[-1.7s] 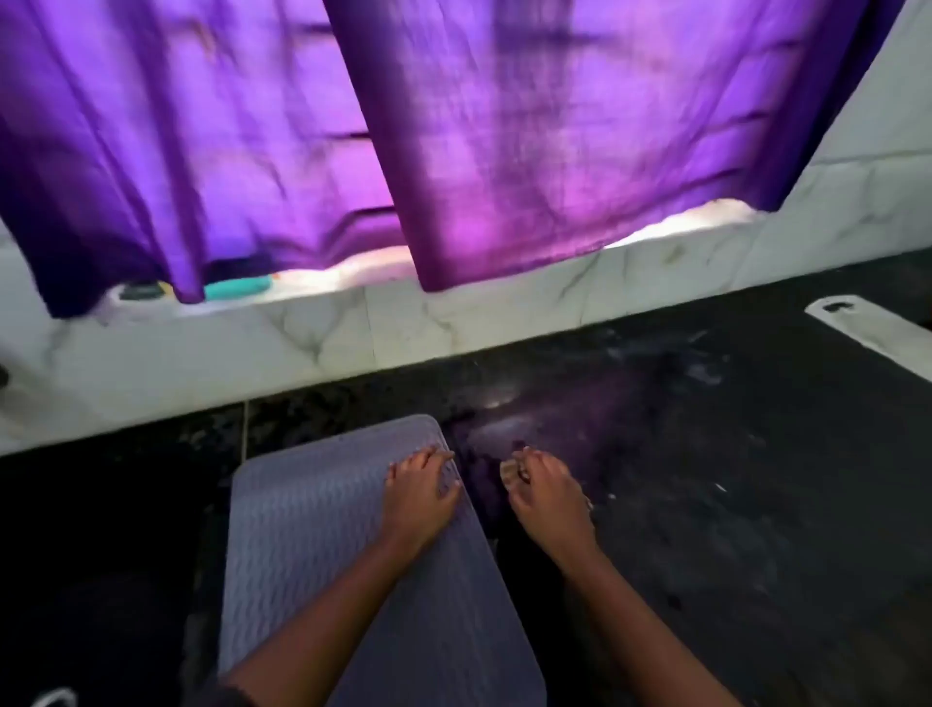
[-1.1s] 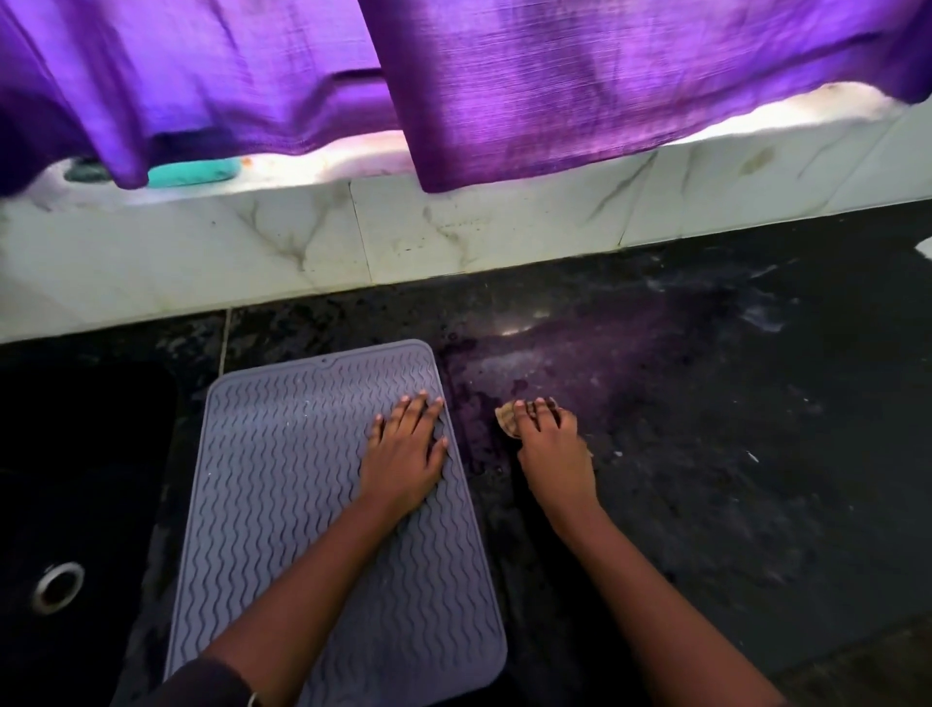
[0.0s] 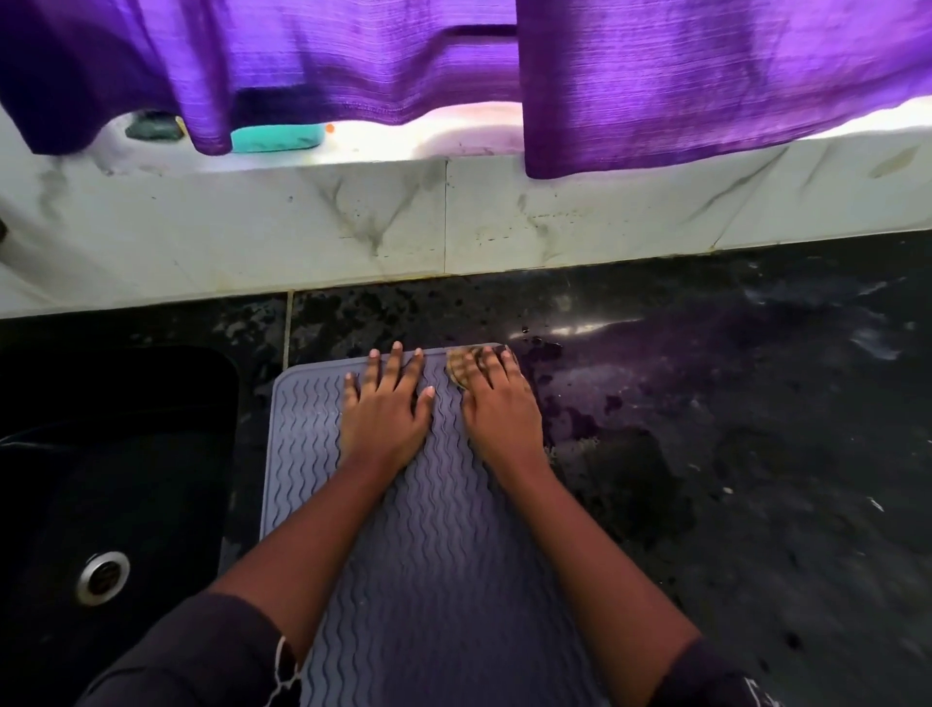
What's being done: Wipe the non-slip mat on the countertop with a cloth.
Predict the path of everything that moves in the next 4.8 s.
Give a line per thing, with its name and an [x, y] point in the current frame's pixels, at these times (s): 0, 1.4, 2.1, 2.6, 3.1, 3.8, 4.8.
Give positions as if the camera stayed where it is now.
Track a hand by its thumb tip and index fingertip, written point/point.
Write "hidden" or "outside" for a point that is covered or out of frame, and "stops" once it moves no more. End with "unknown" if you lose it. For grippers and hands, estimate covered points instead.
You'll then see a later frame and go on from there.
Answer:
brown patterned cloth: [472, 366] [477, 370] [495, 432] [498, 426] [500, 438] [519, 527] [515, 507]
left hand: [428, 386]/[413, 346] [435, 390]/[426, 348] [435, 391]/[425, 350] [435, 390]/[425, 349] [435, 390]/[423, 350] [435, 391]/[423, 352] [456, 483]/[445, 432]
right hand: [468, 390]/[472, 353] [480, 388]/[476, 355] [499, 449]/[492, 411] [501, 445]/[488, 403] [503, 462]/[493, 418] [525, 553]/[506, 512] [520, 537]/[506, 483]

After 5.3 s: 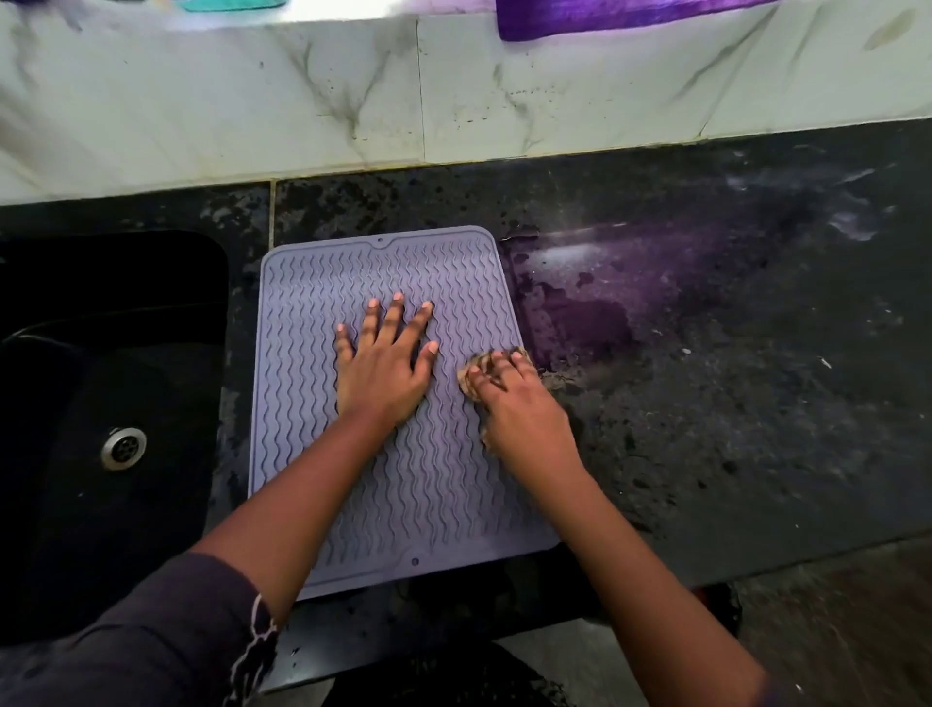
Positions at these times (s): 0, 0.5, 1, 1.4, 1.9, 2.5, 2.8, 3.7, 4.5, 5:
brown patterned cloth: [488, 376] [494, 410] [496, 412] [493, 420] [501, 482] [551, 528] [505, 562] [510, 515] [469, 561] [414, 246]
left hand: [431, 342]/[421, 300] [431, 342]/[422, 300] [431, 342]/[422, 300] [432, 343]/[423, 302] [430, 340]/[421, 299] [432, 340]/[422, 301] [432, 340]/[422, 300] [431, 339]/[422, 298] [428, 337]/[419, 297] [364, 279]/[354, 249]
right hand: [489, 402]/[476, 356] [496, 434]/[484, 388] [500, 437]/[485, 388] [501, 448]/[477, 398] [509, 481]/[480, 439] [547, 567]/[526, 504] [482, 605]/[472, 540] [508, 542]/[487, 497] [473, 521]/[444, 498] [398, 262]/[400, 238]

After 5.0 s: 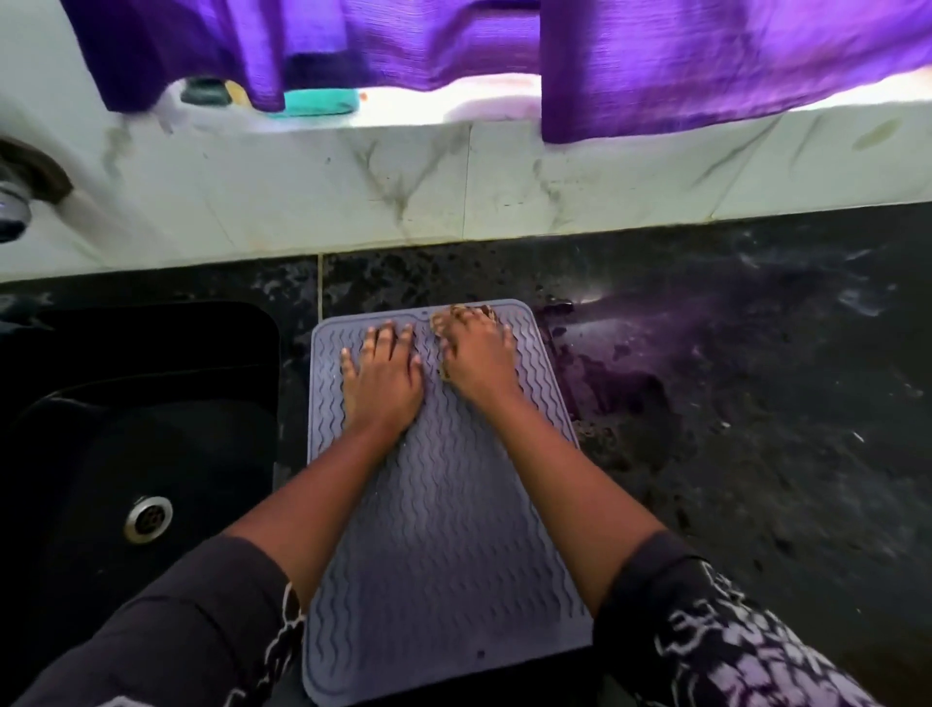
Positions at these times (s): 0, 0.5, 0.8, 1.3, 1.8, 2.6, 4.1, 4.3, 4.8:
brown patterned cloth: [463, 322] [458, 331] [462, 331] [463, 341] [464, 354] [477, 438] [490, 476] [488, 505] [500, 569]
left hand: [415, 353]/[403, 323] [416, 353]/[404, 319] [416, 354]/[404, 320] [416, 353]/[404, 320] [416, 354]/[404, 321] [417, 354]/[404, 321] [426, 456]/[412, 408] stops
right hand: [449, 338]/[449, 314] [458, 337]/[459, 322] [450, 355]/[452, 322] [454, 357]/[455, 327] [457, 377]/[453, 340] [480, 441]/[473, 423] [487, 511]/[468, 461] [491, 509]/[476, 484] [485, 621]/[476, 569]

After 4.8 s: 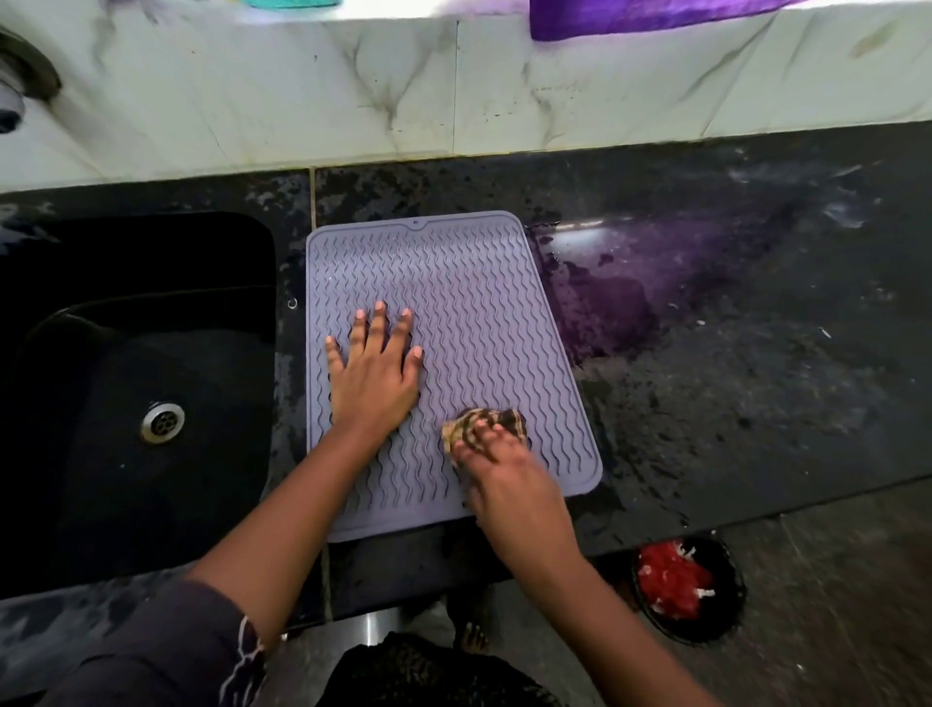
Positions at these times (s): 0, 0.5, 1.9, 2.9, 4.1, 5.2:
brown patterned cloth: [482, 433] [487, 471] [471, 397] [418, 277] [387, 281] [401, 316]
left hand: [416, 345]/[402, 305] [413, 368]/[397, 327] [381, 343]/[381, 315] [345, 271]/[344, 244] [336, 263]/[326, 234] [337, 266]/[328, 235]
right hand: [468, 475]/[461, 434] [474, 520]/[461, 472] [468, 362]/[452, 350] [379, 294]/[381, 260] [368, 297]/[361, 276] [377, 346]/[373, 307]

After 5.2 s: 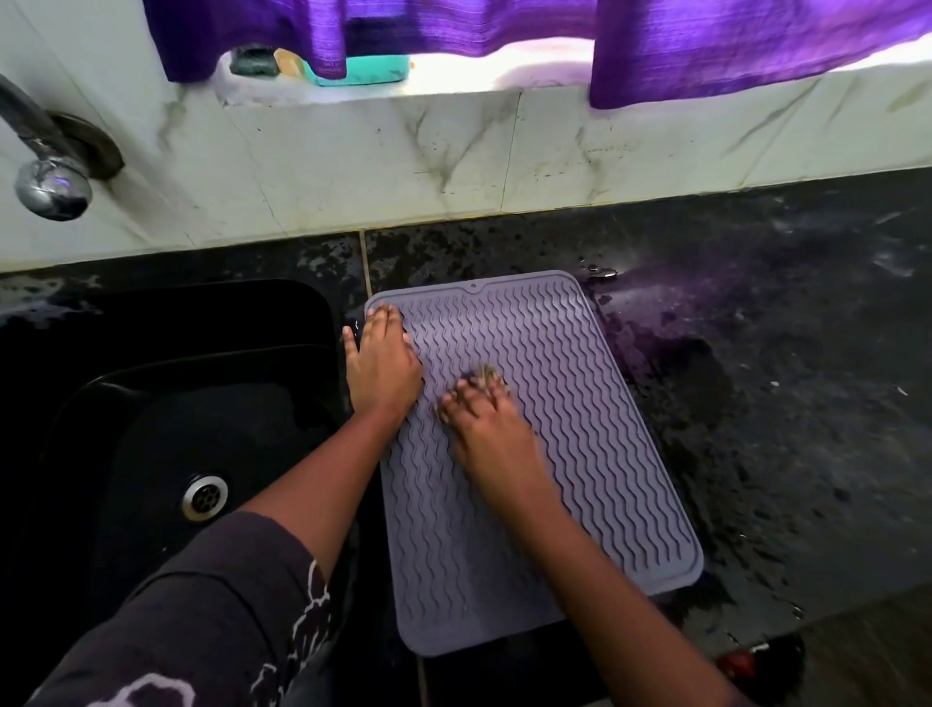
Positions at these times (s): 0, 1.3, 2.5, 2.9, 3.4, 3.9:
brown patterned cloth: [475, 392] [490, 467] [507, 492] [531, 580] [594, 630] [506, 627]
left hand: [400, 336]/[388, 304] [403, 339]/[392, 308] [414, 440]/[394, 397] stops
right hand: [451, 424]/[445, 384] [477, 482]/[478, 437] [494, 514]/[480, 468] [517, 605]/[499, 555] [603, 656]/[564, 621] [488, 669]/[470, 617]

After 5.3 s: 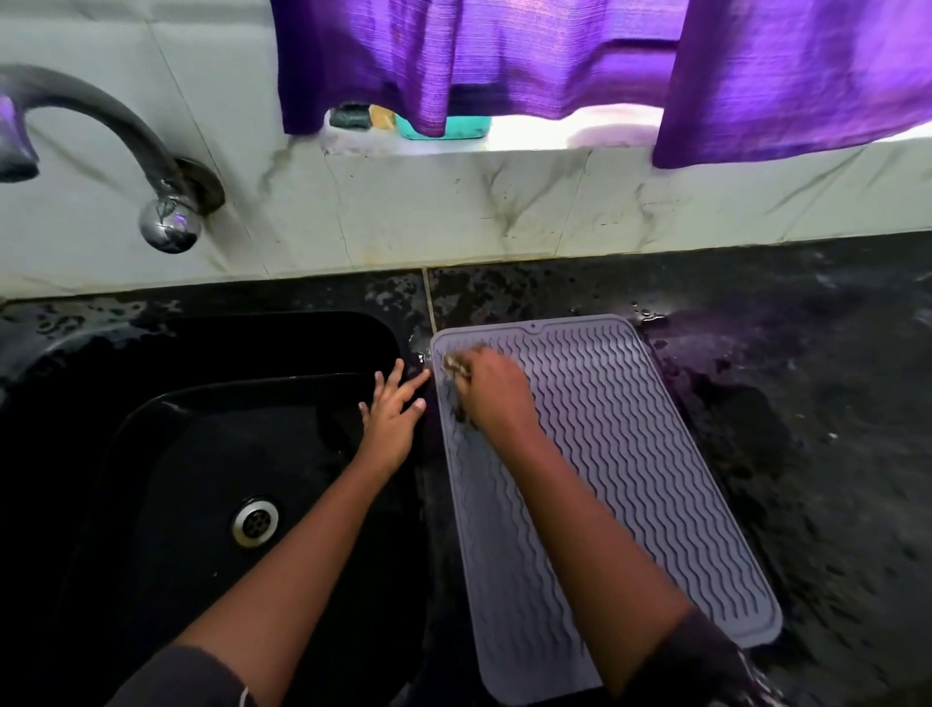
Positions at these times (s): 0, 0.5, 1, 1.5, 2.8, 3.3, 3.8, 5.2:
brown patterned cloth: [462, 376] [469, 420] [474, 466] [478, 488] [498, 385] [491, 390] [474, 423] [525, 510]
left hand: [420, 398]/[423, 366] [415, 390]/[431, 362] [410, 392]/[431, 363] [418, 390]/[433, 361] [445, 409]/[433, 362] [444, 408]/[432, 364] [415, 391]/[432, 363] [455, 476]/[439, 431]
right hand: [458, 368]/[454, 357] [459, 403]/[458, 397] [462, 443]/[457, 438] [466, 482]/[455, 463] [497, 378]/[492, 362] [479, 391]/[477, 375] [458, 430]/[455, 410] [512, 513]/[507, 476]

